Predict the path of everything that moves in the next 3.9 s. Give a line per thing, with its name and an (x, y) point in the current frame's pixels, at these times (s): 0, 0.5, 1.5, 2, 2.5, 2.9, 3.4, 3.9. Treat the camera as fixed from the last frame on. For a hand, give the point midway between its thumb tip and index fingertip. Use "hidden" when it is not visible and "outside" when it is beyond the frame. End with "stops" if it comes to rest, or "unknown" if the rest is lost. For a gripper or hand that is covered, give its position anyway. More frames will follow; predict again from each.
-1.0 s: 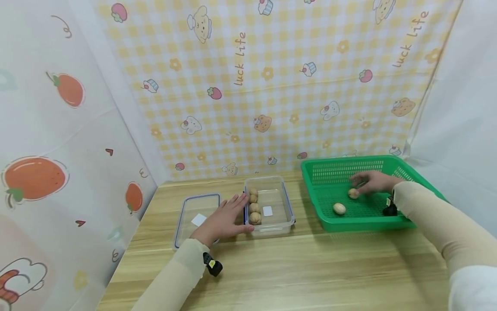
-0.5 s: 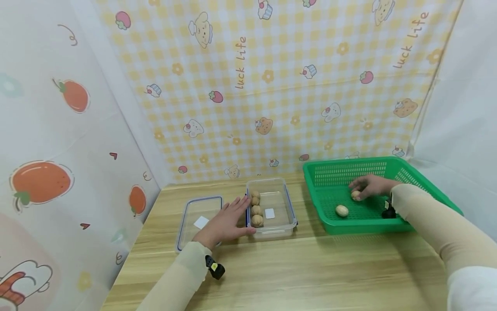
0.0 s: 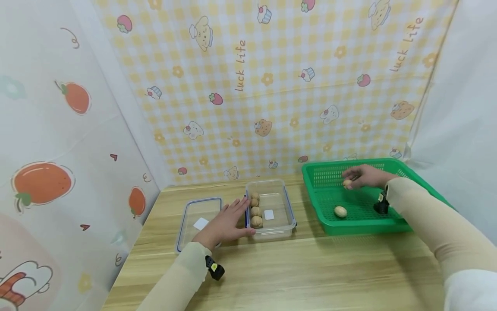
walnut: (347, 183) (335, 171) (285, 169) (272, 177) (264, 184) (261, 188) (261, 198) (263, 201)
right hand: (343, 182) (331, 171) (281, 167) (267, 175) (258, 184) (256, 189) (257, 194) (259, 184)

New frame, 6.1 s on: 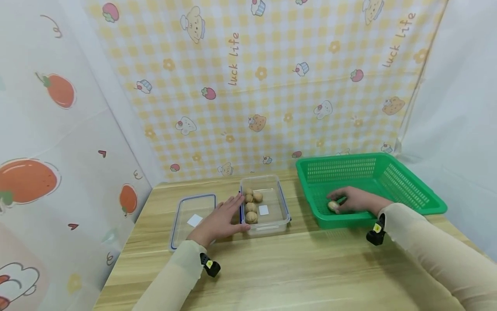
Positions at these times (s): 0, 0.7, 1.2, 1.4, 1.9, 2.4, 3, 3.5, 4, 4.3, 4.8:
walnut: (333, 206) (332, 199) (314, 187) (309, 181) (288, 175) (268, 182) (257, 194) (257, 199) stops
right hand: (330, 206) (327, 199) (311, 187) (306, 181) (283, 175) (263, 181) (253, 193) (253, 200) (253, 202) (256, 191) (302, 171)

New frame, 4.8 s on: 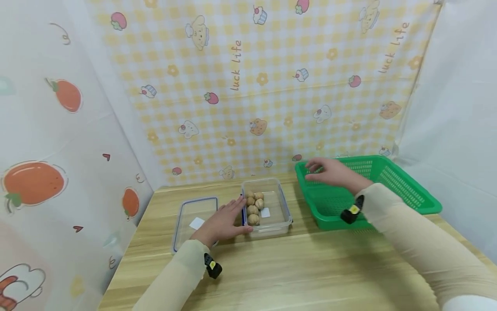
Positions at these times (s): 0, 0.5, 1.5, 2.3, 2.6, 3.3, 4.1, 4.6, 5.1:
walnut: hidden hidden hidden (375, 211) (369, 209) (354, 192) (321, 180) (299, 182) (283, 185)
right hand: (303, 173) (356, 173) (385, 194) (368, 205) (365, 210) (352, 194) (319, 182) (296, 184) (279, 186)

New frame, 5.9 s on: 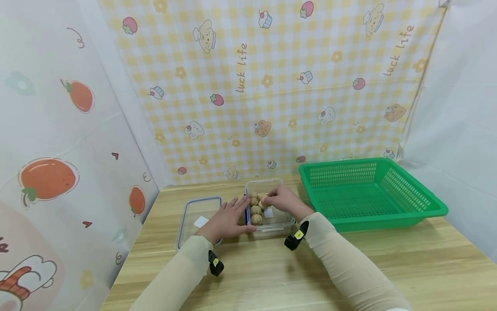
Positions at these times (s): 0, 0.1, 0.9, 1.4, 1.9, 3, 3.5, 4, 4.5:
walnut: (265, 201) (264, 202) (264, 212) (268, 216) stops
clear lid with blue rim: (200, 224) (200, 224) (200, 224) (200, 224) (200, 224) (212, 206) (249, 192) (273, 191) (272, 188)
right hand: (262, 201) (261, 203) (263, 215) (251, 192) (221, 202) (234, 198) (265, 178) (291, 176) (290, 171)

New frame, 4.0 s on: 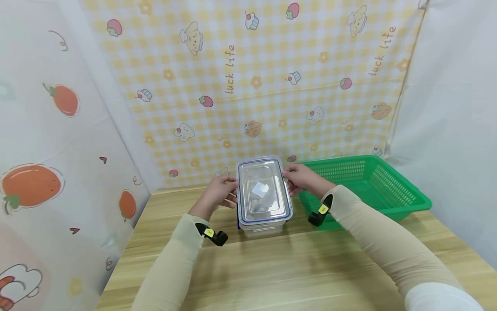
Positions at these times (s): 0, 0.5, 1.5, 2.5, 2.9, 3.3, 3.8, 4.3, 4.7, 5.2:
clear lid with blue rim: (263, 191) (262, 188) (257, 170) (257, 190) (258, 195) (258, 197) (259, 200) (259, 200) (257, 192) hidden
clear plastic food container: (262, 212) (262, 212) (262, 212) (262, 212) (262, 212) (262, 212) (262, 212) (258, 210) (256, 202) hidden
left hand: (236, 183) (233, 177) (236, 172) (239, 199) (239, 206) (241, 208) (241, 213) (241, 212) (239, 204) unknown
right hand: (282, 176) (280, 171) (272, 170) (267, 198) (268, 204) (269, 206) (270, 210) (269, 209) (266, 201) unknown

